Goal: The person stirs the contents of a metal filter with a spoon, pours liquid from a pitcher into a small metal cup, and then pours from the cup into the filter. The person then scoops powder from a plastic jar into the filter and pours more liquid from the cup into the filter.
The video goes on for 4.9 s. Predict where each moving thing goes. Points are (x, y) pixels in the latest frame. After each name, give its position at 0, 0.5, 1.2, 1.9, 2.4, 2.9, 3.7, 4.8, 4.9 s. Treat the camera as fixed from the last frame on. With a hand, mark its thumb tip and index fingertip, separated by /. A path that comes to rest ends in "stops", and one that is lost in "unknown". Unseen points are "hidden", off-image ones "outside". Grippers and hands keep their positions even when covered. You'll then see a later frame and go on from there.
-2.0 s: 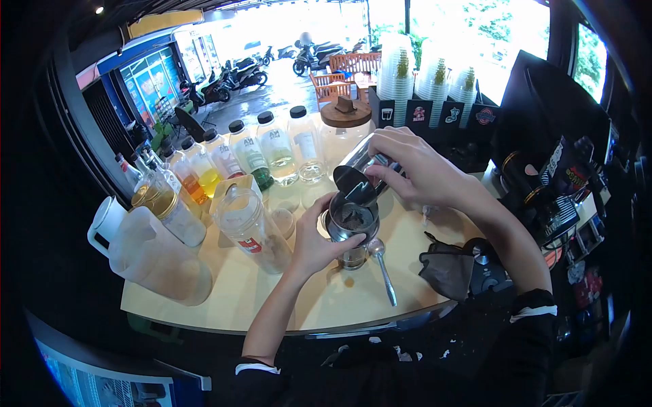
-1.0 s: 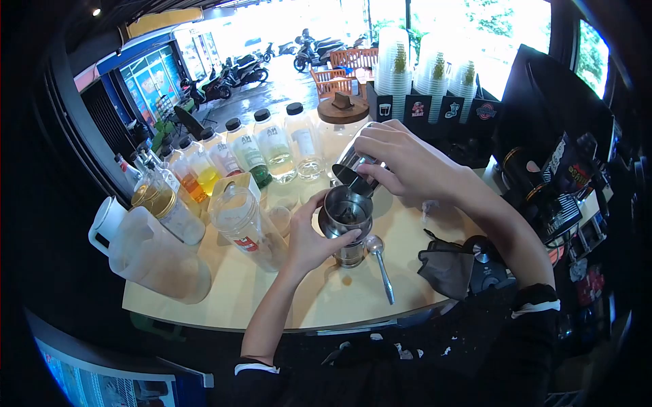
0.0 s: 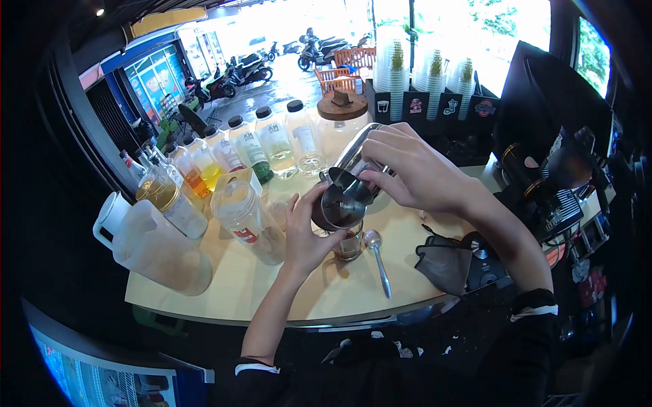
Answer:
small steel pouring cup: (356, 165) (384, 159) (403, 173) (350, 173) (281, 263) (277, 276) (237, 278) (246, 275) (246, 276)
clear plastic jar with red label: (248, 222) (248, 222) (248, 222) (248, 222) (248, 218) (264, 213) stops
left hand: (348, 228)/(325, 183) (344, 223)/(320, 181) (348, 231)/(329, 190) (304, 236)/(279, 199) (268, 244)/(231, 222) (252, 254)/(227, 236) (209, 320)/(195, 310) (110, 224)/(127, 209) (111, 224)/(125, 207)
right hand: (368, 177)/(370, 159) (396, 139)/(406, 136) (422, 146)/(425, 153) (388, 132)/(384, 144) (293, 232)/(299, 238) (290, 250)/(295, 257) (247, 269)/(253, 272) (261, 265)/(264, 268) (261, 265)/(265, 268)

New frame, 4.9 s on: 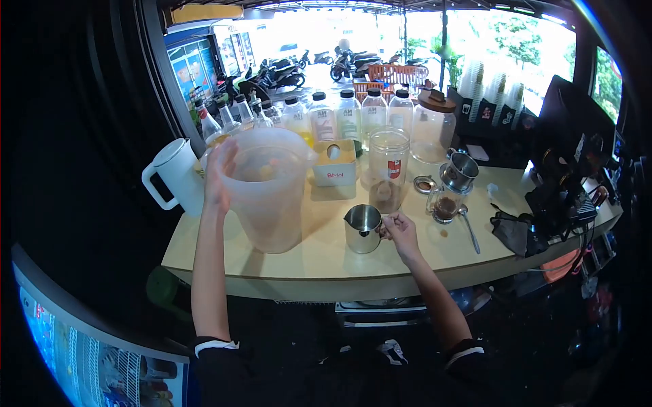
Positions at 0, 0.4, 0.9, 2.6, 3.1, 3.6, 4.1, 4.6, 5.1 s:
large translucent plastic pitcher: (265, 190) (282, 189) (303, 186) (299, 187) (299, 186) (301, 189) (294, 186) (289, 186) (289, 186)
left hand: (216, 143)/(230, 135) (280, 148)/(272, 127) (315, 161)/(309, 133) (314, 168)/(306, 137) (311, 167)/(305, 137) (298, 162)/(294, 134) (259, 142)/(263, 127) (231, 154)/(246, 142) (261, 219)/(255, 207)

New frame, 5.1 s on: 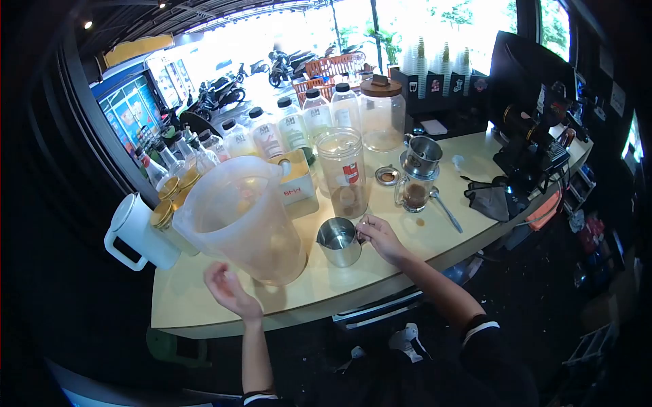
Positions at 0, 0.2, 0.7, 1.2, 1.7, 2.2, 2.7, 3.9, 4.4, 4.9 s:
small steel pouring cup: (339, 241) (369, 237) (476, 188) (473, 157) (478, 120) (473, 113) (469, 112) (467, 110) (463, 111) (471, 117)
metal coffee filter: (422, 158) (422, 158) (422, 158) (423, 158) (425, 153) (429, 153) (432, 151) (437, 150) (437, 148) (431, 142)
left hand: (226, 267)/(218, 255) (300, 265)/(293, 259) (423, 173)/(403, 151) (440, 166)/(411, 141) (438, 164)/(414, 135) (441, 164)/(417, 136) (444, 161)/(421, 136) (446, 160)/(421, 136) (445, 160)/(420, 136) (438, 155)/(409, 131)
right hand: (359, 222)/(360, 229) (390, 218)/(390, 224) (486, 177)/(488, 184) (480, 146)/(483, 153) (478, 108)/(482, 113) (462, 100)/(469, 103) (456, 101)/(462, 102) (453, 99)/(457, 100) (448, 101)/(453, 101) (459, 103)/(467, 106)

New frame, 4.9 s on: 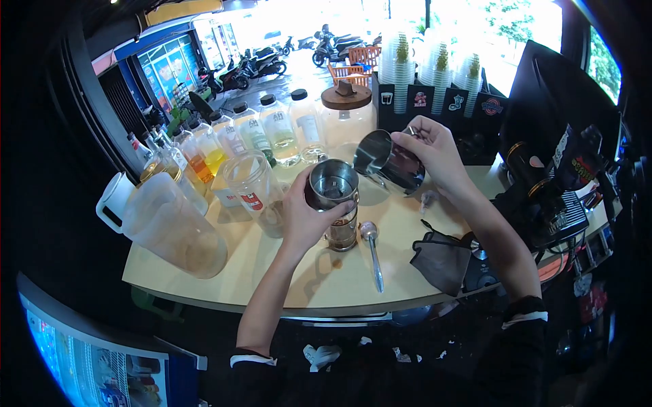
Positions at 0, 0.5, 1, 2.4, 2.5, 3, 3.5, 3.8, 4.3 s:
small steel pouring cup: (389, 163) (400, 200) (394, 204) (382, 207) stops
metal coffee filter: (332, 186) (332, 193) (333, 195) (334, 204) stops
clear plastic jar with red label: (257, 195) (257, 195) (257, 195) (256, 193) (255, 196) (272, 208) stops
left hand: (350, 202)/(321, 165) (348, 208)/(317, 175) (352, 210)/(319, 178) (282, 224)/(259, 197) (280, 226)/(259, 199) (283, 237)/(262, 197) (283, 237)/(261, 196) unknown
right hand: (391, 135)/(406, 141) (412, 179)/(418, 184) (409, 186)/(416, 193) (245, 173)/(247, 168) (237, 177)/(239, 173) (272, 218)/(275, 204) (270, 219)/(276, 207) (272, 214)/(273, 206) (270, 209)/(268, 204)

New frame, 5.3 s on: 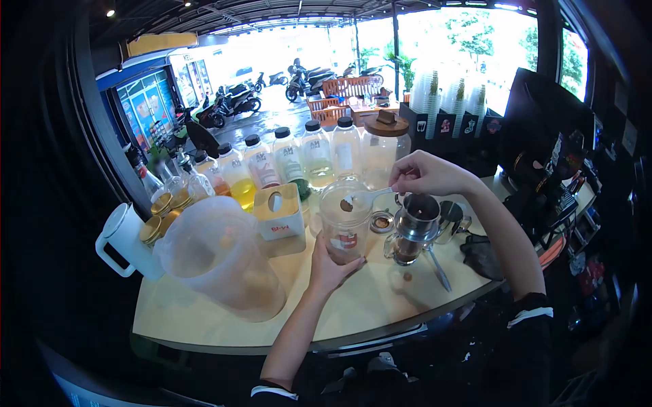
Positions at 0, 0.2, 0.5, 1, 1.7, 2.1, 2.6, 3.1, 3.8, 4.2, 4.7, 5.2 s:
small steel pouring cup: (449, 219) (449, 219) (449, 219) (449, 219) (449, 219) (449, 219) (449, 219) (449, 219) (449, 219) (455, 218) (469, 193) (467, 165)
white plastic spoon: (365, 198) (393, 186) (435, 179) (444, 188) (442, 191) (443, 199) (408, 175) hidden hidden hidden hidden hidden
left hand: (361, 257)/(334, 228) (363, 257)/(335, 230) (361, 257)/(335, 231) (362, 255)/(345, 230) (362, 262)/(339, 229) (363, 261)/(339, 227) (359, 255)/(327, 229) (350, 252)/(312, 224) (422, 228)/(392, 192) (418, 235)/(391, 203) stops
right hand: (396, 188)/(397, 189) (423, 179)/(421, 180) (458, 175)/(456, 173) (466, 186)/(463, 181) (466, 190)/(464, 186) (467, 200)/(465, 194) (436, 173)/(432, 168) (363, 184)/(355, 181) (464, 212)/(459, 208) (460, 223)/(460, 228) (472, 184)/(472, 189) (456, 160)/(462, 159)

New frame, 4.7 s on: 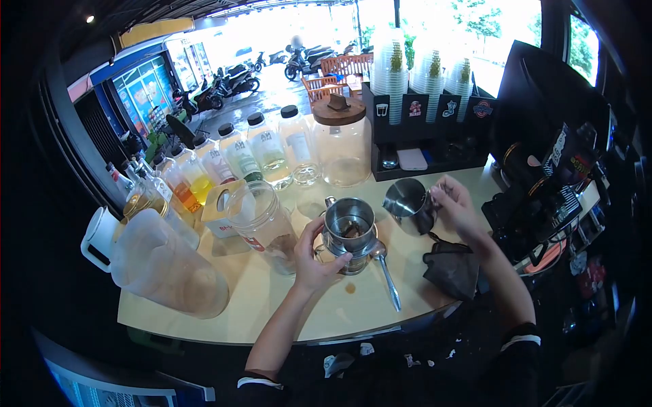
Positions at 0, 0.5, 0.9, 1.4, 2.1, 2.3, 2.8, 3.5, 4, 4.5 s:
small steel pouring cup: (411, 206) (385, 181) (373, 180) (379, 175) (376, 176) (370, 177) (379, 167) (374, 172) (384, 167) (380, 163)
right hand: (431, 186)/(432, 192) (392, 160)/(404, 159) (378, 163)/(383, 157) (383, 155)/(397, 152) (378, 155)/(394, 150) (371, 156)/(387, 151) (379, 149)/(397, 144) (374, 152)/(396, 146) (385, 147)/(401, 141) (382, 142)/(396, 137)

